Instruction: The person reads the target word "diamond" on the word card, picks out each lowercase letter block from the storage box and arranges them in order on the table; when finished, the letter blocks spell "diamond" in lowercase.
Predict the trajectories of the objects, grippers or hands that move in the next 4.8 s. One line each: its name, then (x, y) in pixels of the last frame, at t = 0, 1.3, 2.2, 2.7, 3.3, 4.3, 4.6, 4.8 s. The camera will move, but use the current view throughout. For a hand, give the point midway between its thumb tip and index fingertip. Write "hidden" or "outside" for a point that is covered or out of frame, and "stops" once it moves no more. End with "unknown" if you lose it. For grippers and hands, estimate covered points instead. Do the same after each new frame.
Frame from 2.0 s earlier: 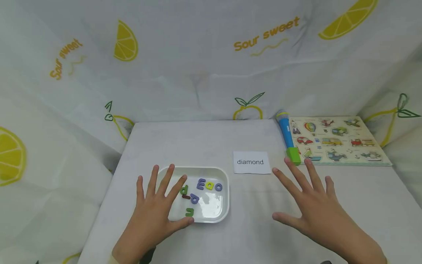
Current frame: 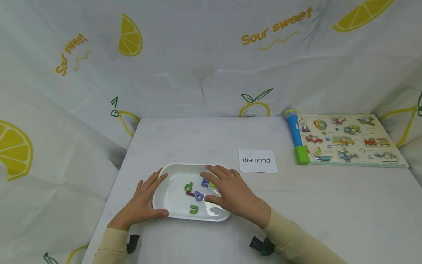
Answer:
green letter d: (189, 188) (187, 188) (186, 189) (222, 174) (250, 179) (245, 185) stops
right hand: (207, 188) (191, 191) (189, 192) (227, 174) (256, 179) (249, 186) stops

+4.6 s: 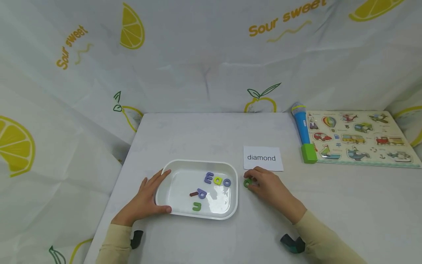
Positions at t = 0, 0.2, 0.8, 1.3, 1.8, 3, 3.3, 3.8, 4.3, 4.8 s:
dark red letter i: (194, 194) (194, 194) (194, 194) (194, 194) hidden (197, 190) (211, 182) (245, 172) (260, 181) (256, 182)
right hand: (252, 184) (251, 183) (224, 184) (195, 199) (198, 198) (197, 191) (211, 185) (248, 174) (262, 177) (258, 180)

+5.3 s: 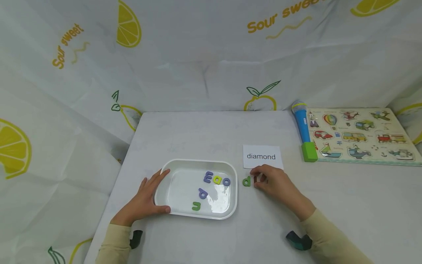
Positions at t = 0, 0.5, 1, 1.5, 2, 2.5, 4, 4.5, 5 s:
yellow letter a: (218, 180) (218, 180) (218, 180) (218, 180) hidden hidden (256, 177) (258, 182) (259, 181)
right hand: (258, 182) (255, 182) (239, 181) (216, 188) (215, 184) (217, 181) (259, 180) (262, 181) (262, 183)

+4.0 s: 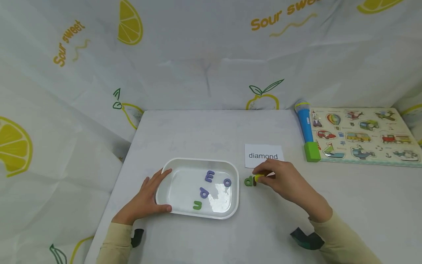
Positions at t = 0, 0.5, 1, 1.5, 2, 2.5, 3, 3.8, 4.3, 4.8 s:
purple letter m: (210, 176) (210, 176) (210, 176) (210, 176) (210, 176) hidden hidden (205, 184) (220, 178) (258, 172)
right hand: (261, 180) (264, 181) (263, 183) (255, 179) (215, 199) (209, 192) (212, 185) (207, 185) (225, 180) (265, 173)

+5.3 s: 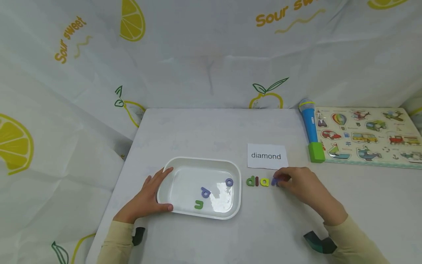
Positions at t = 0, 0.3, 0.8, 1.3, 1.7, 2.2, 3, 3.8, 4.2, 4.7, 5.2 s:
purple letter o: (229, 182) (229, 182) (229, 182) (229, 182) (229, 182) hidden hidden (208, 193) (216, 187) (284, 175) (288, 185)
right hand: (282, 183) (282, 184) (278, 186) (276, 183) (249, 188) (222, 186) (225, 181) (206, 196) (217, 183) (288, 172) (293, 184)

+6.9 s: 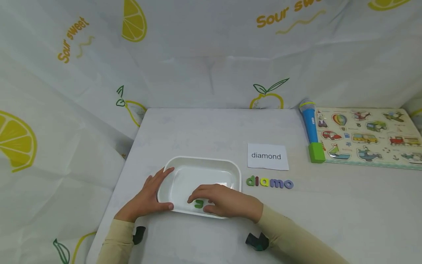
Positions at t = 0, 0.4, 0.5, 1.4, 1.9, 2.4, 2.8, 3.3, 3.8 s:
green letter n: (199, 204) (199, 205) (198, 207) (205, 201) (250, 186) (293, 180) (297, 185) (298, 184) hidden
right hand: (201, 209) (199, 209) (198, 210) (208, 198) (253, 184) (296, 177) (301, 181) (300, 183) (291, 181)

